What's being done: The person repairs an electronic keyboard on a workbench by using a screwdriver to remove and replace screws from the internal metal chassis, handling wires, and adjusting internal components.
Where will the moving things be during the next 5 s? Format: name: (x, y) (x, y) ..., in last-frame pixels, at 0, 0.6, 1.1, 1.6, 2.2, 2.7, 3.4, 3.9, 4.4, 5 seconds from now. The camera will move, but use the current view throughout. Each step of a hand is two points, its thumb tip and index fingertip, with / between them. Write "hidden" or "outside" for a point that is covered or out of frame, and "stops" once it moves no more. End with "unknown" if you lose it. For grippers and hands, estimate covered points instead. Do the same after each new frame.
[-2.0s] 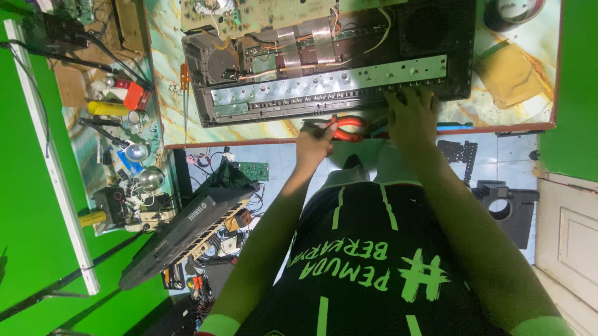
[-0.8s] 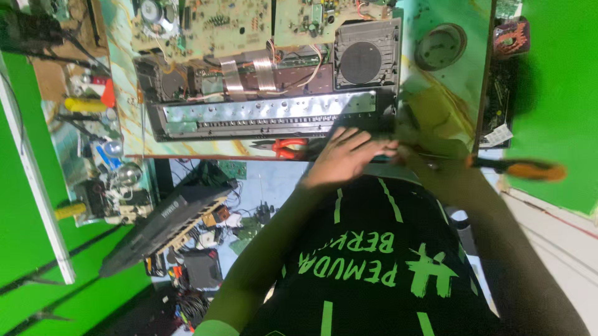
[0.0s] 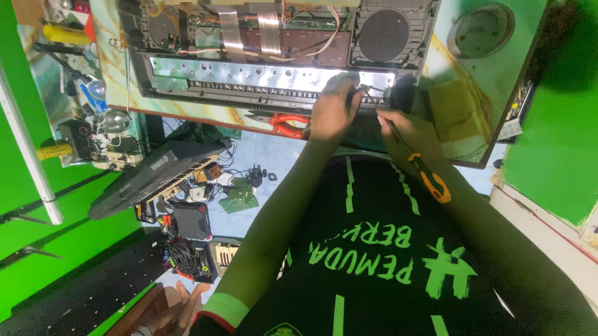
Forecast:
orange and black screwdriver: (419, 165) (400, 111) (381, 88) (390, 93) (396, 69) (394, 75) (395, 60) hidden hidden (397, 55)
left hand: (360, 90)/(354, 80) (356, 120)/(370, 85) (372, 102)/(377, 79) (378, 98)/(385, 79) (389, 83)/(386, 60) (395, 86)/(399, 66) (391, 80)/(395, 51) (395, 84)/(404, 56) (391, 71)/(393, 37) (389, 67)/(396, 43)
right hand: (380, 121)/(378, 110) (369, 106)/(364, 92) (402, 96)/(407, 59) (389, 113)/(374, 71) (388, 85)/(382, 43) (396, 76)/(384, 34) (395, 79)/(411, 60) (389, 93)/(394, 57) (392, 69)/(390, 42) (400, 81)/(395, 37)

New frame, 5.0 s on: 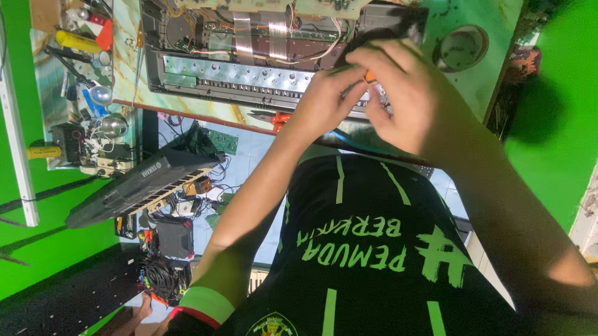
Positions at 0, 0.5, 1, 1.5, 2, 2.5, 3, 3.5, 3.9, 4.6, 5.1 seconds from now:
orange and black screwdriver: (370, 77) (382, 77) (379, 84) (366, 70) (380, 74) (393, 77) (442, 111) (447, 114) (410, 44) (354, 75) (299, 96)
left hand: (366, 88)/(372, 68) (368, 92)/(370, 75) (369, 92)/(372, 71) (370, 90)/(371, 78) (370, 92)/(374, 83) (378, 93)/(383, 82) (356, 101)/(358, 85) (353, 103)/(356, 97) (356, 100)/(362, 103) (353, 111)/(356, 117) (308, 104)/(329, 115)
right hand: (370, 96)/(363, 59) (363, 89)/(362, 54) (361, 90)/(357, 58) (376, 93)/(360, 50) (405, 84)/(402, 42) (371, 102)/(377, 95) (381, 103)/(379, 101) (386, 103)/(386, 100) (394, 111)/(381, 94) (363, 123)/(364, 115) (331, 132)/(334, 123)

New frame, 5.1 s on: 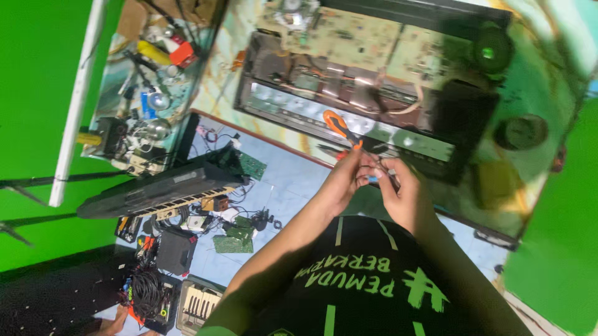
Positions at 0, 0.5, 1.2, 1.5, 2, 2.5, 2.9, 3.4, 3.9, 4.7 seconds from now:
orange and black screwdriver: (353, 140) (251, 180) (190, 136) (172, 98) (213, 59) (214, 59) (211, 58) (208, 56) (217, 59) (231, 113)
left hand: (357, 149)/(373, 161) (275, 162)/(307, 159) (222, 122)/(239, 124) (216, 98)/(221, 106) (209, 79)/(214, 86) (217, 72)/(225, 79) (214, 69)/(231, 72) (211, 66)/(233, 71) (205, 64)/(229, 68) (213, 96)/(217, 95)
right hand: (376, 174)/(379, 167) (291, 199)/(289, 186) (229, 143)/(223, 130) (202, 113)/(205, 102) (212, 89)/(214, 104) (207, 86)/(210, 103) (206, 86)/(208, 102) (204, 82)/(207, 98) (209, 88)/(212, 101) (211, 90)/(212, 92)

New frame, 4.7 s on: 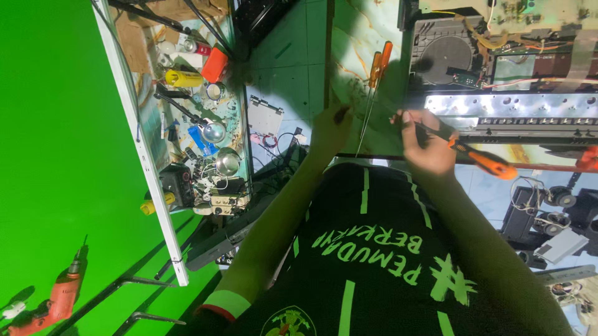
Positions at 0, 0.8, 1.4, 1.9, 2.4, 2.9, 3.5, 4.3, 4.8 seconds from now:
orange and black screwdriver: (458, 146) (437, 147) (449, 138) (489, 122) outside outside outside outside outside
left hand: (351, 112)/(349, 106) (371, 118)/(367, 116) (373, 118)/(371, 106) (374, 126)/(375, 126) (514, 130)/(514, 128) outside outside outside outside
right hand: (403, 118)/(399, 119) (400, 119)/(398, 110) (394, 122)/(397, 121) (420, 120)/(408, 132) (588, 156)/(563, 148) outside outside outside outside

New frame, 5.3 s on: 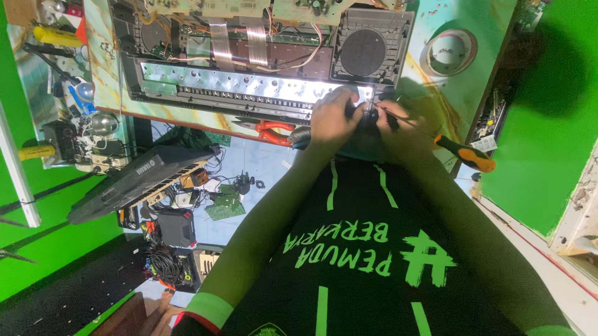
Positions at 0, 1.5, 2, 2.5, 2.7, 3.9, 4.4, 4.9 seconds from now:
orange and black screwdriver: (443, 143) (409, 118) (404, 95) (403, 97) (404, 104) (409, 101) (431, 84) (409, 88)
left hand: (364, 105)/(353, 99) (396, 123)/(401, 103) (396, 111)/(402, 90) (405, 111)/(402, 92) (400, 118)/(403, 101) (399, 114)/(410, 89) (411, 108)/(416, 80) (409, 106)/(411, 83)
right hand: (380, 114)/(378, 106) (396, 125)/(401, 103) (403, 110)/(399, 77) (403, 101)/(392, 81) (411, 115)/(397, 87) (398, 109)/(403, 72) (420, 96)/(414, 65) (425, 95)/(409, 74)

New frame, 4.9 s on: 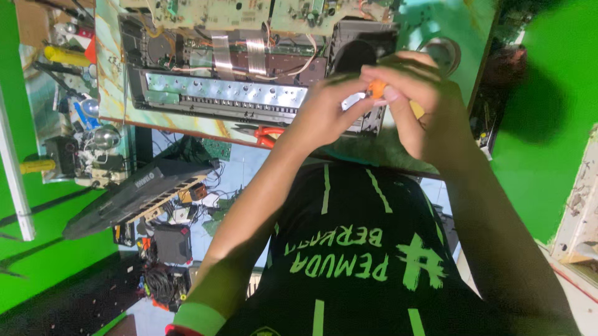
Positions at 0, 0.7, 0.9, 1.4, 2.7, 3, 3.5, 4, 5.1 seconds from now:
orange and black screwdriver: (377, 89) (388, 99) (380, 95) (438, 86) (405, 136) (403, 131) (400, 131) (401, 131) (394, 123)
left hand: (381, 107)/(382, 86) (377, 108)/(378, 88) (380, 108)/(373, 89) (356, 111)/(358, 85) (325, 114)/(329, 94) (328, 115)/(328, 97) (326, 116)/(328, 96) (325, 120)/(330, 97) (321, 108)/(322, 77)
right hand: (388, 93)/(372, 75) (379, 105)/(370, 84) (382, 103)/(373, 74) (425, 87)/(431, 75) (361, 124)/(364, 97) (362, 123)/(362, 99) (364, 128)/(361, 105) (370, 121)/(362, 98) (356, 122)/(353, 96)

